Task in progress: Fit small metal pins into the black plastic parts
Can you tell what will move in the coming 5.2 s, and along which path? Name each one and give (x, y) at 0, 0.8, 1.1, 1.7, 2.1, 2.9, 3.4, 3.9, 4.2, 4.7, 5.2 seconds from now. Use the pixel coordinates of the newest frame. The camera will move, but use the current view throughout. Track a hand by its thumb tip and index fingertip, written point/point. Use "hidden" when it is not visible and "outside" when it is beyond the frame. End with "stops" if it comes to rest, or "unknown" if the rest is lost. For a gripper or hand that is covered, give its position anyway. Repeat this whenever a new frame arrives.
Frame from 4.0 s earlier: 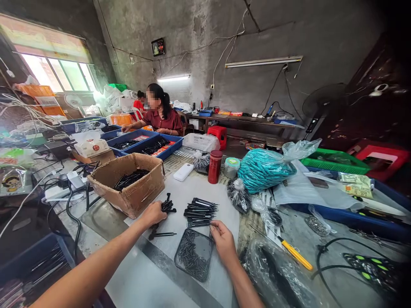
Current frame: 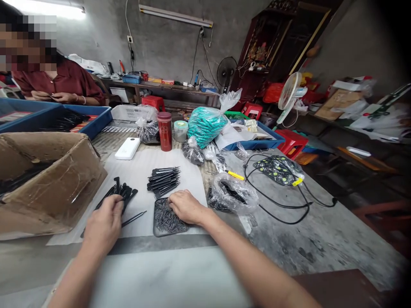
black plastic stick part: hidden (164, 200) (166, 200) (165, 201) (165, 201) (165, 170) (164, 170) hidden hidden hidden hidden
black plastic stick part: (133, 219) (133, 219) (133, 219) (133, 219) (133, 219) (133, 219) (133, 219) (137, 216) (135, 199) (151, 198) (157, 200)
right hand: (170, 205)/(170, 206) (175, 193)/(177, 192) (174, 193)/(176, 195) (172, 194)/(176, 197) (174, 193)/(176, 197) (182, 186)/(182, 192) (181, 188)/(180, 195) (178, 193)/(177, 198) (175, 205)/(172, 207) (176, 209)/(175, 212) (177, 208)/(177, 211)

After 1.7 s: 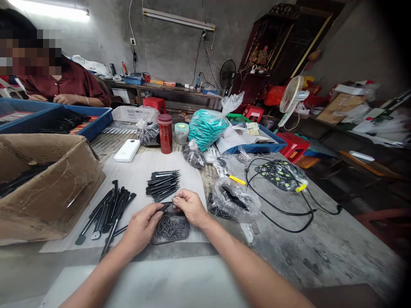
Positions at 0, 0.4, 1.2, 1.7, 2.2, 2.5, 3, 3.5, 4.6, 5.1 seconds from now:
black plastic stick part: (164, 206) (165, 206) (165, 173) (164, 173) hidden hidden hidden hidden hidden hidden
black plastic stick part: (119, 232) (119, 232) (119, 232) (119, 232) (135, 222) (133, 204) (150, 203) (156, 205) (163, 207) (164, 207)
left hand: (161, 212)/(165, 211) (162, 211)/(165, 210) (159, 175)/(162, 174) (154, 177)/(155, 179) (133, 222)/(131, 229) (136, 212)/(135, 216) (154, 206)/(157, 204) (156, 209)/(159, 204) (158, 213)/(164, 210) (157, 214)/(165, 212)
right hand: (171, 199)/(176, 202) (173, 198)/(176, 203) (182, 191)/(182, 198) (181, 193)/(180, 200) (178, 198)/(177, 204) (175, 210)/(172, 212) (175, 215)/(175, 217) (176, 213)/(176, 216) (176, 206)/(170, 205) (175, 208)/(171, 206)

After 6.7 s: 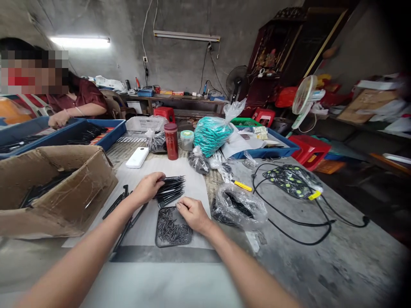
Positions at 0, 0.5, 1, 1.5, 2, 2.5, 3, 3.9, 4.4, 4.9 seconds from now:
black plastic stick part: (128, 227) (137, 218) (144, 210) (135, 206) (124, 222) (129, 222) (158, 213) (159, 212) (159, 212) (163, 194)
left hand: (163, 182)/(166, 180) (166, 180)/(168, 181) (145, 211)/(140, 217) (148, 204)/(141, 191) (138, 218)/(133, 221) (137, 219)/(139, 220) (160, 218)/(165, 216) (162, 219)/(167, 218) (162, 218)/(166, 216) (161, 196)/(165, 196)
right hand: (178, 204)/(180, 212) (180, 203)/(182, 211) (180, 204)/(182, 212) (176, 219)/(175, 220) (179, 215)/(177, 217) (178, 211)/(171, 213) (174, 205)/(178, 207) (173, 206)/(176, 210) (174, 205)/(177, 210) (180, 199)/(180, 205)

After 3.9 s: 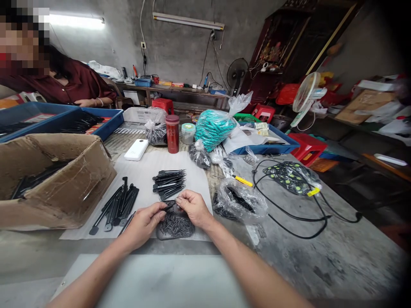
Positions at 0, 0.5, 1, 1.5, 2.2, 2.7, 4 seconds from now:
black plastic stick part: (167, 206) (168, 206) (168, 187) (174, 170) hidden hidden hidden
black plastic stick part: hidden hidden hidden hidden hidden (140, 215) (169, 202)
left hand: (164, 212)/(168, 211) (164, 211)/(168, 209) (162, 190)/(166, 190) (169, 170)/(172, 172) (133, 209)/(130, 215) (138, 217)/(134, 224) (165, 206)/(163, 208)
right hand: (175, 200)/(179, 204) (176, 199)/(179, 204) (183, 193)/(182, 199) (184, 192)/(184, 200) (184, 194)/(184, 201) (184, 195)/(182, 201) (182, 205)/(180, 208)

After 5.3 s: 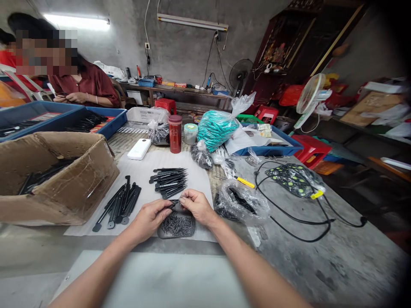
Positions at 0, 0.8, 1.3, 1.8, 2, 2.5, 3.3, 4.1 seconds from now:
black plastic stick part: (172, 204) (172, 203) (175, 170) (173, 170) hidden hidden hidden hidden
black plastic stick part: hidden hidden hidden hidden hidden (132, 199) (160, 195) (161, 199)
left hand: (170, 209)/(174, 209) (170, 209)/(175, 208) (169, 174)/(171, 174) (167, 173)/(169, 175) (149, 182)/(150, 184) (133, 206)/(128, 209) (159, 199)/(160, 198) (162, 204)/(161, 205)
right hand: (180, 200)/(182, 202) (179, 200)/(180, 204) (186, 191)/(184, 196) (188, 191)/(185, 196) (187, 192)/(186, 197) (187, 194)/(187, 200) (180, 204)/(178, 207) (178, 209)/(178, 212)

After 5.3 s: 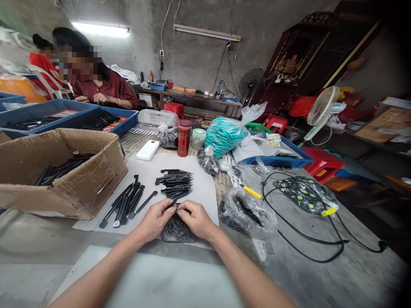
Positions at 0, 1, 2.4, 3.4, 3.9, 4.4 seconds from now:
black plastic stick part: (173, 204) (177, 207) (180, 173) hidden hidden hidden
black plastic stick part: (144, 204) (144, 204) hidden (153, 205) (155, 202) (173, 208)
left hand: (176, 207)/(174, 213) (174, 211)/(177, 214) (175, 175)/(177, 176) (153, 203)/(152, 205) (158, 201)/(160, 201) (167, 211)/(169, 212)
right hand: (180, 210)/(180, 217) (187, 205)/(189, 211) (192, 196)/(191, 204) (183, 216)/(182, 220) (183, 212)/(180, 215) (183, 207)/(182, 205)

